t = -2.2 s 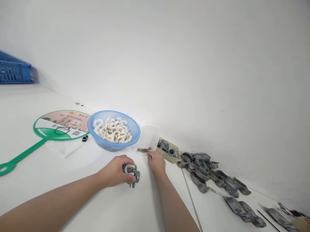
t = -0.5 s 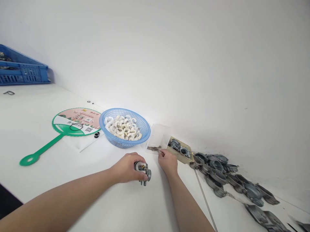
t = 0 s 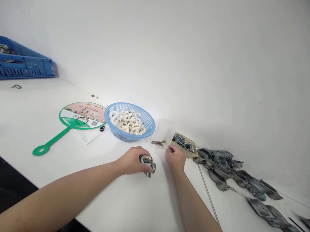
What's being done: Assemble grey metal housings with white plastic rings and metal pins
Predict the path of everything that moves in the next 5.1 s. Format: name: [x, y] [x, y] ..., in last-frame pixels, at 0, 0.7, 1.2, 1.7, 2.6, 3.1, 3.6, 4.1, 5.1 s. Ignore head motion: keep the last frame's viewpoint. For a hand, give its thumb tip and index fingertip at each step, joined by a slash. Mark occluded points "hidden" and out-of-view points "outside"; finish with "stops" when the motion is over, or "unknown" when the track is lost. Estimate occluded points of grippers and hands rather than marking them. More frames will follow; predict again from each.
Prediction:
thin metal pin: [168, 146] [158, 167] [155, 171] [153, 174] [153, 174] [153, 174] hidden hidden hidden
left hand: [152, 171]/[151, 159] [150, 172]/[149, 160] [146, 168]/[149, 159] [147, 171]/[149, 160] [148, 173]/[149, 161] [149, 172]/[148, 160] [150, 172]/[148, 161] [150, 170]/[148, 160] [147, 171]/[150, 163]
right hand: [170, 150]/[166, 146] [159, 169]/[162, 164] [157, 173]/[158, 167] [155, 171]/[157, 167] [156, 170]/[160, 168] [157, 169]/[161, 165] [156, 169]/[159, 164] [155, 167]/[158, 161] [152, 171]/[151, 168]

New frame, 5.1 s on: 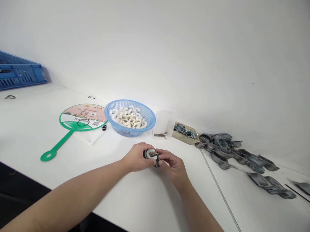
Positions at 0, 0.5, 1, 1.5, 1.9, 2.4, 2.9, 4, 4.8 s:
left hand: [155, 161]/[156, 153] [155, 161]/[152, 152] [156, 160]/[156, 153] [156, 159]/[156, 153] [154, 162]/[154, 153] [150, 162]/[152, 152] [152, 162]/[154, 154] [153, 164]/[156, 156] [154, 157]/[153, 143]
right hand: [159, 160]/[158, 158] [159, 160]/[158, 158] [159, 160]/[159, 159] [159, 161]/[160, 154] [158, 162]/[158, 155] [157, 163]/[157, 157] [157, 162]/[158, 154] [158, 161]/[160, 155] [151, 170]/[157, 146]

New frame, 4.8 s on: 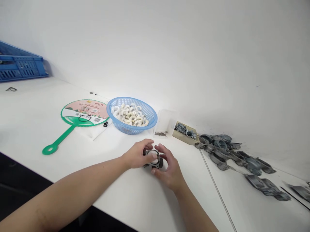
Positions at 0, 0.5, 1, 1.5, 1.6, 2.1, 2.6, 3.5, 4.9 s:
grey metal housing with white ring: [154, 159] [156, 163] [256, 200] [299, 230] [296, 226] [296, 221] [296, 215] hidden hidden
grey metal housing: [190, 134] [190, 134] [190, 134] [190, 134] [190, 134] [190, 134] [192, 135] [208, 143] [152, 157]
left hand: [155, 156]/[154, 142] [148, 143]/[147, 140] [147, 146]/[144, 142] [149, 147]/[146, 142] [149, 147]/[146, 142] [152, 146]/[150, 142] [150, 146]/[149, 143] [151, 148]/[149, 144] [151, 144]/[151, 148]
right hand: [151, 168]/[158, 144] [154, 168]/[153, 148] [238, 195]/[255, 185] [278, 213]/[306, 219] [276, 211]/[303, 216] [262, 181]/[287, 181] [193, 132]/[194, 132] [210, 142]/[208, 139] [153, 162]/[152, 155]

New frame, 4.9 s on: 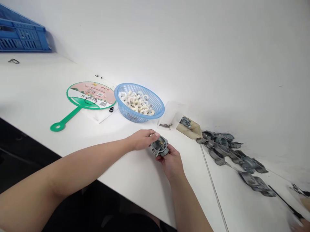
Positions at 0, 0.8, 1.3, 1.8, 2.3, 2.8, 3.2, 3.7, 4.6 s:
grey metal housing: [159, 146] [159, 143] [160, 145] [187, 162] [174, 156] [166, 150] [158, 146] [157, 145] [161, 146]
white plastic ring: hidden hidden hidden hidden hidden hidden hidden [153, 111] [161, 139]
left hand: [160, 134]/[157, 138] [158, 153]/[157, 139] [156, 153]/[156, 141] [151, 101]/[146, 98] [134, 115]/[134, 114] [138, 114]/[135, 112] [140, 111]/[136, 109] [159, 116]/[154, 115] [162, 142]/[164, 140]
right hand: [159, 151]/[158, 145] [164, 152]/[167, 144] [156, 154]/[163, 141] [200, 173]/[206, 164] outside [175, 146]/[172, 143] [156, 151]/[157, 141] stops

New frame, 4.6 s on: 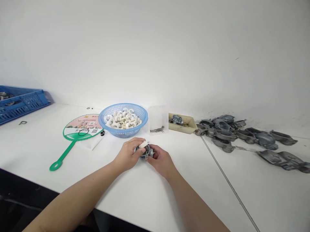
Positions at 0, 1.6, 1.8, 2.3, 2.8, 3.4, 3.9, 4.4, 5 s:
left hand: [144, 147]/[147, 145] [146, 156]/[148, 143] [146, 157]/[149, 143] [144, 158]/[146, 146] [147, 158]/[146, 146] [149, 155]/[148, 145] stops

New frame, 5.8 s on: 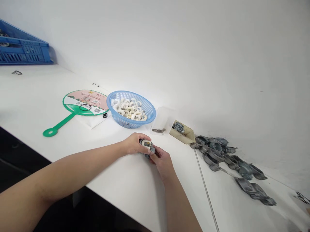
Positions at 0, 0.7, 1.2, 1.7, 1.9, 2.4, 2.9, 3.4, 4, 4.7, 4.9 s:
right hand: [148, 150]/[147, 146] [160, 149]/[158, 146] [167, 137]/[166, 133] [167, 135]/[165, 132] [167, 135]/[164, 132] [166, 134]/[164, 133] [167, 134]/[164, 133] [166, 135]/[165, 130] stops

